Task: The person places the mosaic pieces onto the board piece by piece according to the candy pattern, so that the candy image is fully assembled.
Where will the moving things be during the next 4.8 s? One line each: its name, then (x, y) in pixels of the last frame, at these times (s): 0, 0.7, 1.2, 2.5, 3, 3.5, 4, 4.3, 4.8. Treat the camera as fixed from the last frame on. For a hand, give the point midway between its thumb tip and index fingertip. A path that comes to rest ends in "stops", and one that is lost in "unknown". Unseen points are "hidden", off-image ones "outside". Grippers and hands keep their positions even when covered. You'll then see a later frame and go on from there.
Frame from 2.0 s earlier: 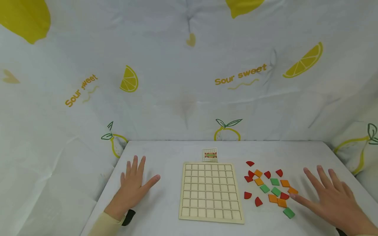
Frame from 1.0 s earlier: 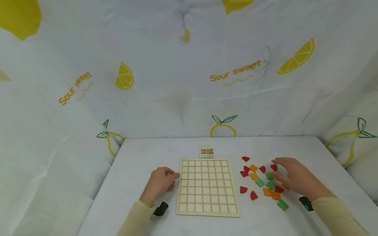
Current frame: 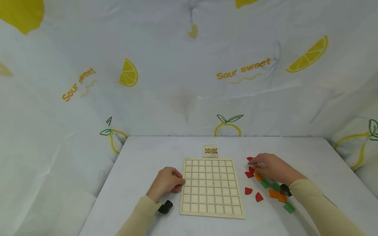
red quarter-circle tile: (252, 170) (252, 169) (249, 166) (232, 176) stops
right hand: (257, 171) (256, 172) (253, 170) (237, 179) (236, 179) (237, 179) (250, 176) (280, 183) (300, 191)

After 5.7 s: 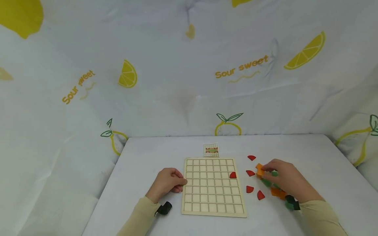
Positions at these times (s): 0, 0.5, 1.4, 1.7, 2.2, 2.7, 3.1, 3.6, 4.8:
orange square tile: (260, 172) (240, 179) (234, 181) stops
right hand: (267, 175) (244, 181) (240, 185) (240, 184) (245, 180) (271, 170) (276, 169) (281, 174) (294, 192)

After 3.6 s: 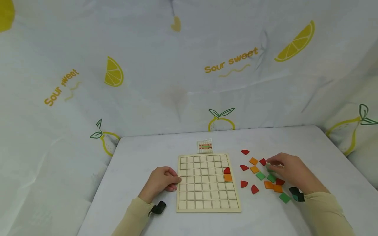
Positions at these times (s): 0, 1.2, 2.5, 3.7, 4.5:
red quarter-circle tile: (280, 182) (282, 182) (230, 183) stops
right hand: (274, 168) (288, 185) (235, 187) (251, 174) (276, 166)

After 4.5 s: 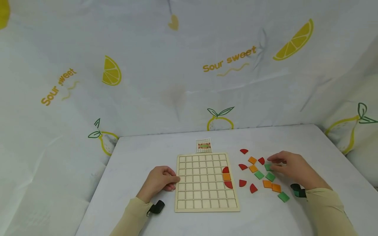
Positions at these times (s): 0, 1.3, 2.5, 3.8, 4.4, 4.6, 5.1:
green square tile: (269, 167) (266, 167) (220, 175) stops
right hand: (275, 165) (271, 169) (225, 178) (224, 179) (224, 178) (224, 177) (227, 176)

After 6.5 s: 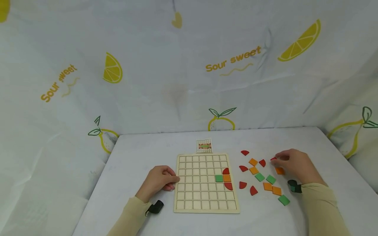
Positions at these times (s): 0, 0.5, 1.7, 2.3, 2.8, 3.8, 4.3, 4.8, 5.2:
red quarter-circle tile: (274, 159) (274, 160) (234, 161) (219, 167) (217, 170) stops
right hand: (280, 162) (281, 162) (237, 163) (223, 170) (221, 172) (221, 173) (254, 172) (276, 182) (281, 186)

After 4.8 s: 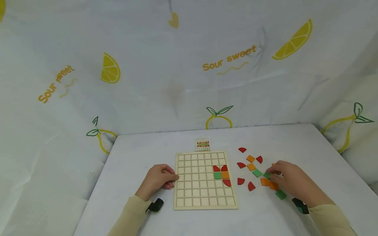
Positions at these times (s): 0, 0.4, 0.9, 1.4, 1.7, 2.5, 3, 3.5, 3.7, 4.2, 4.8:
red quarter-circle tile: (259, 159) (259, 159) (259, 159) (259, 159) (260, 160) (253, 163) (230, 172) (220, 179) (220, 181) stops
right hand: (273, 177) (277, 182) (273, 168) (264, 161) (265, 163) (256, 165) (233, 175) (223, 184) stops

